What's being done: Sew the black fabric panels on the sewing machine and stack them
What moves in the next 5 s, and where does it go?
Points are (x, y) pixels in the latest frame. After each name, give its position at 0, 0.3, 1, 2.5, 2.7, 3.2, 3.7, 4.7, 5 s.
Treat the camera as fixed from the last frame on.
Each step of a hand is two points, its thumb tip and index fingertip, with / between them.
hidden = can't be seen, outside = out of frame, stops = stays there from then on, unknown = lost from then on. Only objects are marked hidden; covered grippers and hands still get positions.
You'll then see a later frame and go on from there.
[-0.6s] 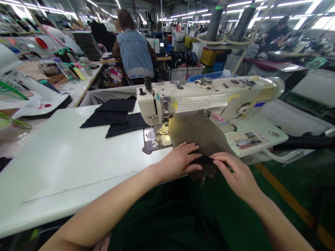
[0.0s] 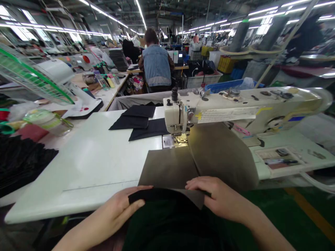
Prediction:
black fabric panel with olive backing: (169, 183) (159, 170) (161, 173) (161, 174) (162, 174) (161, 173) (153, 168) (153, 156) (153, 155)
left hand: (143, 201)/(153, 196) (142, 167)/(143, 175) (145, 166)/(145, 170) (141, 162)/(138, 167) (140, 163)/(139, 168) (150, 171)/(160, 161) (169, 166)/(174, 154) (172, 156)/(176, 146) (172, 164)/(179, 155)
right hand: (200, 194)/(186, 195) (182, 169)/(179, 159) (184, 167)/(177, 163) (180, 168)/(177, 164) (179, 169)/(177, 165) (178, 172)/(172, 165) (178, 171)/(175, 161) (178, 163)/(173, 157) (179, 168)/(174, 160)

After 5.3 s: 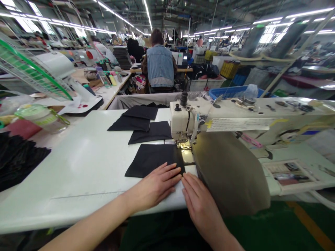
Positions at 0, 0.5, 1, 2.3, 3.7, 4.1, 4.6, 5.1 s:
black fabric panel with olive backing: (155, 160) (155, 151) (153, 138) (153, 131) (155, 163) (158, 161) (157, 162) (157, 159)
folded black fabric panel: (151, 132) (151, 132) (157, 123) (144, 126) (153, 128) stops
left hand: (174, 190)/(185, 179) (171, 173)/(183, 165) (171, 153)/(178, 149) (149, 139)/(155, 134) (173, 167)/(177, 151) (172, 167)/(177, 152) (175, 189)/(185, 179) (175, 185)/(184, 176)
right hand: (186, 192)/(179, 178) (183, 188)/(179, 176) (187, 191)/(182, 179) (185, 189)/(179, 181) (175, 175)/(173, 162) (199, 189)/(193, 179) (233, 208)/(228, 199) (239, 215)/(231, 204)

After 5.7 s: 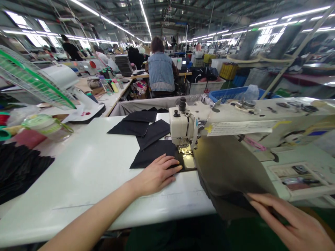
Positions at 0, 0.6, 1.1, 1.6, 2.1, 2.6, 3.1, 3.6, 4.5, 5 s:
black fabric panel with olive backing: (157, 155) (154, 143) (154, 140) (149, 138) (146, 137) stops
black fabric panel with olive backing: (232, 174) (233, 175) (231, 174) (231, 174) (231, 174) (231, 168) (234, 170) (155, 207) (158, 187) (159, 188)
folded black fabric panel: (154, 132) (156, 129) (158, 126) (157, 123) stops
left hand: (176, 178)/(184, 169) (174, 161)/(180, 154) (173, 156)/(179, 150) (169, 151)/(171, 142) (208, 208)/(220, 193) (223, 205)/(229, 193) (229, 190)/(238, 188) (132, 228)/(147, 218) (143, 174)/(138, 182) (138, 184)/(135, 190)
right hand: (259, 213)/(248, 200) (249, 202)/(246, 209) (242, 223)/(229, 190) (235, 209)/(233, 201) (232, 208)/(238, 204) (230, 202)/(236, 204) (249, 202)/(241, 184) (190, 225)/(174, 207) (182, 180)/(178, 170) (181, 186)/(175, 179)

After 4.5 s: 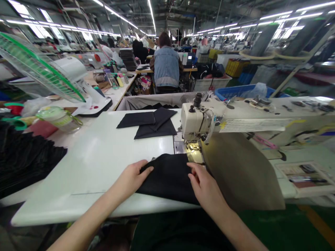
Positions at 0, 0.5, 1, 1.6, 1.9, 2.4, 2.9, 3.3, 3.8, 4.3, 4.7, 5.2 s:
black fabric panel with olive backing: (169, 178) (170, 179) (169, 178) (169, 182) (169, 181) (169, 185) (169, 185) (170, 186) (164, 165) (164, 162) (164, 161) (167, 160)
left hand: (154, 165)/(148, 172) (149, 175)/(146, 180) (152, 171)/(147, 178) (152, 176)/(146, 182) (152, 176)/(147, 182) (146, 170)/(143, 176) (146, 173)/(152, 167) (167, 191)/(167, 169) (183, 171)/(186, 156) unknown
right hand: (191, 173)/(187, 163) (191, 177)/(184, 171) (189, 174)/(184, 167) (193, 178)/(184, 172) (192, 178)/(184, 172) (189, 178)/(184, 175) (190, 179)/(182, 174) (189, 190)/(183, 177) (190, 169)/(184, 160) (190, 167)/(184, 157) (192, 172)/(185, 163) (229, 216)/(225, 194)

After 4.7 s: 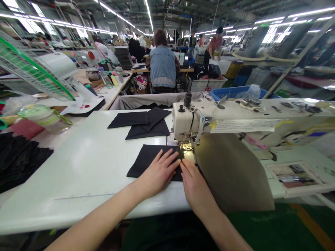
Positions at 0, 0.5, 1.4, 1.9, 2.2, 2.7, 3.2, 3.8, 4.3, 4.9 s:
black fabric panel with olive backing: (155, 163) (158, 162) (157, 147) (155, 141) (155, 141) (152, 140) (149, 155) (155, 168) (156, 163) (157, 161)
left hand: (174, 175)/(182, 163) (180, 191)/(189, 180) (177, 168)/(183, 158) (176, 160)/(181, 149) (176, 159)/(180, 149) (164, 149)/(168, 140) (133, 144)/(132, 126) (174, 172)/(179, 157) (176, 168)/(181, 153) (175, 182)/(185, 174)
right hand: (184, 175)/(178, 165) (220, 220)/(216, 197) (178, 184)/(182, 168) (179, 184)/(182, 169) (178, 183)/(182, 169) (179, 184)/(181, 171) (182, 184)/(181, 170) (176, 180)/(176, 171) (178, 176)/(178, 166) (183, 190)/(181, 176)

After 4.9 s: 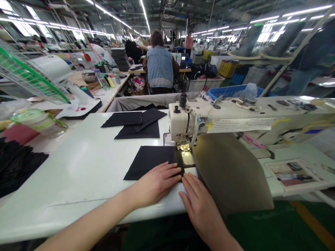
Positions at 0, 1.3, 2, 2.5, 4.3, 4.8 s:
black fabric panel with olive backing: (154, 163) (152, 140) (153, 140) (150, 134) stops
black fabric panel with olive backing: (231, 171) (231, 171) (231, 171) (231, 171) (228, 170) (240, 179)
left hand: (173, 184)/(183, 176) (171, 154)/(178, 149) (172, 155)/(178, 148) (166, 144)/(170, 142) (224, 214)/(217, 202) (217, 194)/(239, 193)
right hand: (181, 192)/(179, 178) (186, 198)/(183, 184) (237, 212)/(228, 198) (243, 218)/(233, 212) (250, 215)/(247, 217) (260, 209)/(258, 184)

